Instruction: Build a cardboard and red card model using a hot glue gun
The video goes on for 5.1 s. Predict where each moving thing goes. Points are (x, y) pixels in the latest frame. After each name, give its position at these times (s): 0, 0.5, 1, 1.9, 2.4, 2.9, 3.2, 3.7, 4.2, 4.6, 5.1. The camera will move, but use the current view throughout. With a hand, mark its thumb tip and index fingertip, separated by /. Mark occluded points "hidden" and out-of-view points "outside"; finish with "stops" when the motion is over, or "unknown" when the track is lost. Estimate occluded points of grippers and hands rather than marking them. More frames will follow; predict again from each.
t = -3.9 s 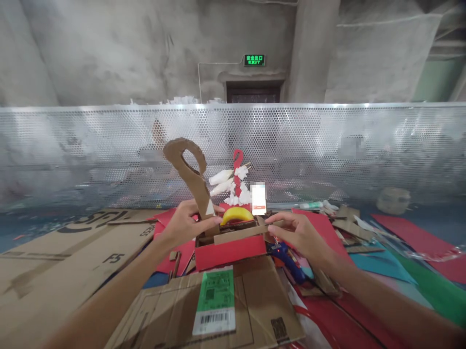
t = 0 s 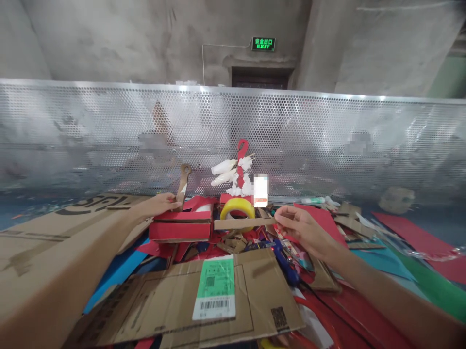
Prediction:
narrow cardboard strip: (245, 223) (239, 228) (231, 266) (211, 292) (205, 273) (201, 258) (205, 258) (207, 260) (212, 262) (237, 254) (244, 230)
scissors with red and yellow handles: (299, 330) (299, 330) (299, 330) (299, 330) (299, 330) (299, 330) (299, 330) (280, 345) (360, 287) (284, 238) (279, 234)
cardboard sheet with green label: (205, 297) (205, 297) (205, 297) (201, 312) (189, 301) (179, 292) stops
blue hot glue gun: (285, 264) (285, 264) (285, 261) (279, 232) (280, 238) (284, 244) (289, 252) (289, 252) (289, 252) (289, 252) hidden
left hand: (186, 205)/(176, 206) (224, 217)/(227, 217) (205, 269)/(196, 266) (186, 287)/(188, 290) unknown
right hand: (274, 216)/(278, 221) (271, 219)/(277, 224) (274, 250)/(261, 236) (280, 237)/(270, 220) (280, 241)/(273, 230) (276, 252)/(274, 243) (288, 334)/(287, 301) (286, 348)/(266, 314) (348, 292)/(317, 283) (270, 249)/(266, 231) (257, 242)/(263, 228)

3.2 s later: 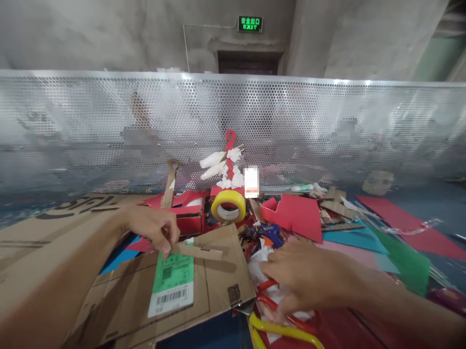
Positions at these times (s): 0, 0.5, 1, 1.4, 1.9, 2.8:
narrow cardboard strip: (195, 252) (198, 253) (203, 255) (226, 246) (232, 222) (227, 221)
scissors with red and yellow handles: (271, 318) (262, 318) (323, 261) (264, 226) (261, 223) (259, 229)
left hand: (168, 256)/(166, 262) (170, 257)/(168, 262) (173, 261)/(168, 262) (203, 239)/(198, 247) (225, 214)/(221, 218) (225, 198)/(217, 188)
right hand: (274, 311)/(274, 283) (272, 324)/(254, 296) (325, 271)/(299, 265) (256, 239)/(253, 221) (244, 233)/(251, 219) (240, 232)/(248, 221)

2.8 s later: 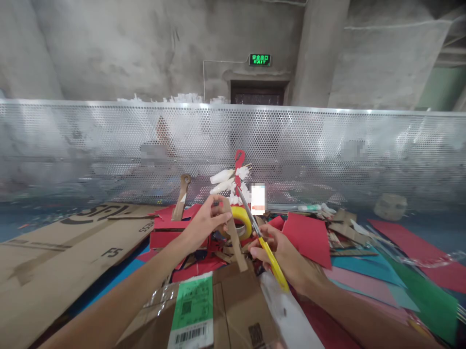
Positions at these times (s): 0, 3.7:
narrow cardboard strip: (234, 237) (223, 202)
right hand: (247, 249)/(255, 239) (249, 251)/(255, 259)

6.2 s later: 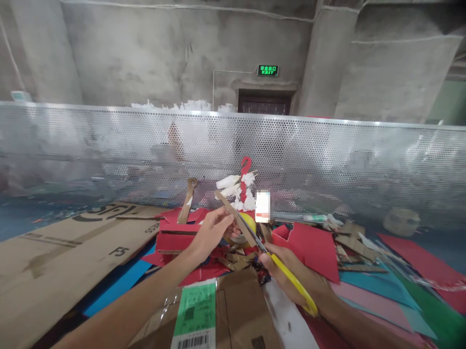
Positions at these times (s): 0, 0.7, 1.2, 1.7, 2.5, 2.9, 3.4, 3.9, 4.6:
narrow cardboard strip: (235, 216) (238, 220) (231, 212) (240, 221) (253, 234) (256, 236) (253, 229) (248, 236) (260, 262)
scissors with red and yellow handles: hidden (278, 264) (278, 268) (266, 312) stops
left hand: (240, 215)/(238, 220) (243, 217)/(243, 225) (235, 211)/(232, 215) (245, 223)/(243, 229) (246, 230)/(249, 237) (243, 228)/(246, 235) (235, 218)/(237, 223) (238, 216)/(234, 221) (224, 204)/(225, 204)

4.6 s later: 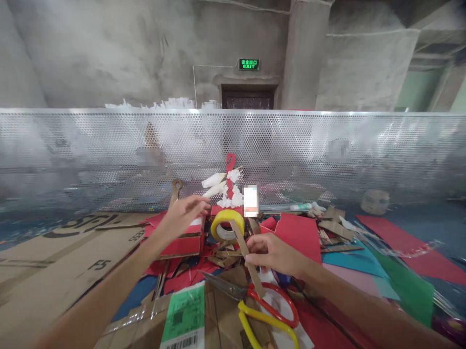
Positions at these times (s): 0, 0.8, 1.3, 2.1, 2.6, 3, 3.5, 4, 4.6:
red card and cardboard model with looped upright: (175, 238) (170, 244) (182, 232) (218, 239) (227, 242) (233, 240) (232, 234) (234, 237) (237, 244)
narrow cardboard strip: (247, 257) (233, 264) (244, 228) (228, 235) (235, 236) (241, 233) (239, 228) (241, 231) (243, 238)
left hand: (207, 204)/(209, 204) (173, 215)/(171, 219) (186, 206)/(187, 203) (220, 218)/(221, 216) (232, 226)/(231, 221) (231, 225)/(226, 225) (227, 220)/(221, 221) (228, 224)/(224, 225) (224, 237)/(226, 233)
right hand: (244, 261)/(247, 259) (246, 249)/(240, 249) (260, 225)/(259, 222) (253, 232)/(251, 231) (255, 231)/(255, 235) (258, 225)/(262, 228) (262, 222)/(265, 224) (261, 227)/(267, 228) (264, 233)/(268, 233)

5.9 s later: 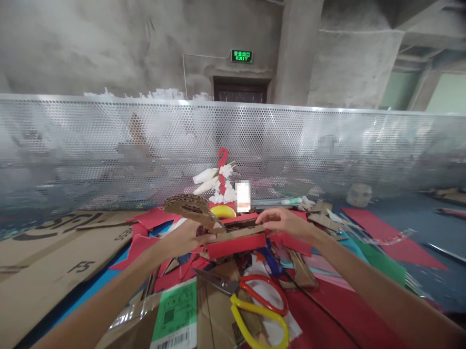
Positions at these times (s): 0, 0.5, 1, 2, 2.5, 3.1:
red card and cardboard model with looped upright: (230, 240) (231, 240) (230, 240) (191, 224) (162, 241) (157, 231)
narrow cardboard strip: (237, 234) (238, 233) (238, 233) (237, 210) (232, 217) (229, 239)
left hand: (215, 235)/(219, 232) (218, 236)/(221, 232) (218, 235)/(221, 233) (186, 212)/(186, 213) (165, 224)/(161, 233) (221, 227)/(222, 228)
right hand: (262, 226)/(258, 225) (263, 228)/(259, 226) (258, 227)/(259, 227) (266, 211)/(268, 208) (261, 217)/(262, 214) (245, 236)/(246, 234)

